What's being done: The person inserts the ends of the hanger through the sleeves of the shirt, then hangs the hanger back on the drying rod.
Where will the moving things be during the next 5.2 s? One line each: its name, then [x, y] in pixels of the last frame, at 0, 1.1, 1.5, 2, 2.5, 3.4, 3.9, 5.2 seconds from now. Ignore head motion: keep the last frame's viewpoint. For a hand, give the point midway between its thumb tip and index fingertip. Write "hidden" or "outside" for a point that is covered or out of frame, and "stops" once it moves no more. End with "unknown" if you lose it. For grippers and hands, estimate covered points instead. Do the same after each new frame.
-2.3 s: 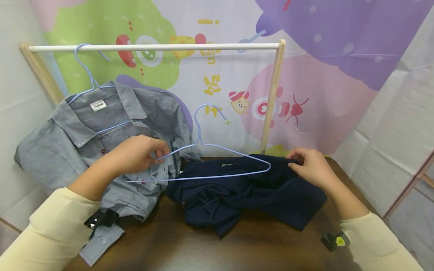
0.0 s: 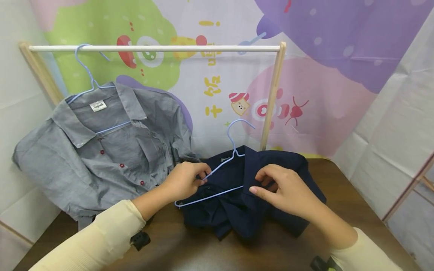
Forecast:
light blue wire hanger: [235, 154] [245, 163] [245, 162] [248, 159] [253, 156] [256, 150] [250, 156] [263, 136]
left hand: [206, 175] [209, 176] [211, 180] [195, 171] [182, 174] [174, 163] [188, 157] [241, 186]
right hand: [251, 182] [254, 163] [255, 161] [256, 158] [260, 157] [262, 155] [258, 159] [269, 146]

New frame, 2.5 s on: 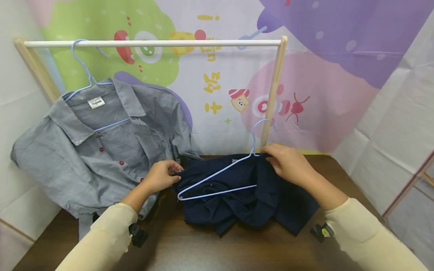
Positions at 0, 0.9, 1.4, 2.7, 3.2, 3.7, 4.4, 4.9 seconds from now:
light blue wire hanger: [253, 154] [256, 147] [250, 153] [263, 133] [259, 132] [280, 130] [292, 129] [291, 130]
navy blue shirt: [247, 191] [242, 188] [245, 188] [250, 181] [247, 180] [246, 177] [241, 172] [241, 173]
left hand: [182, 171] [174, 160] [188, 155] [241, 183] [243, 178] [198, 163] [166, 158] unknown
right hand: [260, 154] [262, 152] [258, 156] [270, 143] [265, 142] [284, 142] [295, 138] [293, 139]

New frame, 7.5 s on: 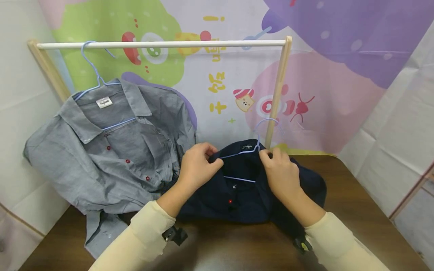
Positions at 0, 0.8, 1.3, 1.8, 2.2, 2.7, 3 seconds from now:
light blue wire hanger: [258, 148] [271, 136] [259, 137] [239, 131] [218, 127] [188, 110] [169, 95]
navy blue shirt: [247, 186] [247, 180] [243, 181] [238, 181] [233, 177] [217, 165] [207, 155]
left hand: [217, 156] [227, 141] [214, 147] [197, 144] [180, 139] [154, 128] [139, 120]
right hand: [265, 154] [277, 144] [269, 143] [272, 143] [282, 132] [283, 119] [279, 114]

